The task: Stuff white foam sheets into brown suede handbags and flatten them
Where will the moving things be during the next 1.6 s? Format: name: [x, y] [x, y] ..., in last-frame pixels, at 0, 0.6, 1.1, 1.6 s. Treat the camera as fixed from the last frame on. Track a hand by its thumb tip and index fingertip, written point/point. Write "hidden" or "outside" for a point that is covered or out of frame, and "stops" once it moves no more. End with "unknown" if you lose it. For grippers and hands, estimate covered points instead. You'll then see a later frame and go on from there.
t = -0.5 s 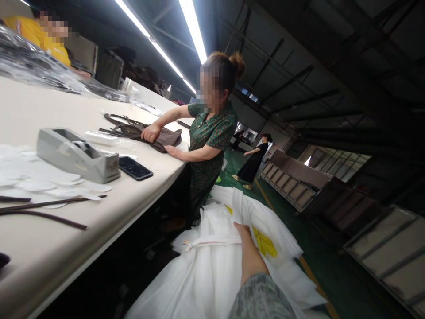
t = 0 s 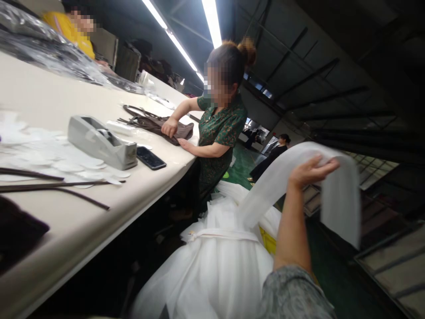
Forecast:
white foam sheet: [312, 158] outside hidden hidden
right hand: [240, 207]/[240, 204] outside unknown

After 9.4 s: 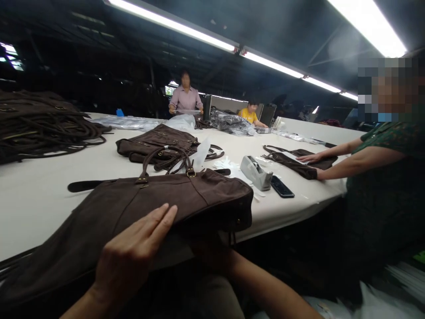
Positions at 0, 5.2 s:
brown suede handbag: [143, 217] [160, 212]
left hand: [152, 228]/[174, 209] [173, 235]/[173, 249]

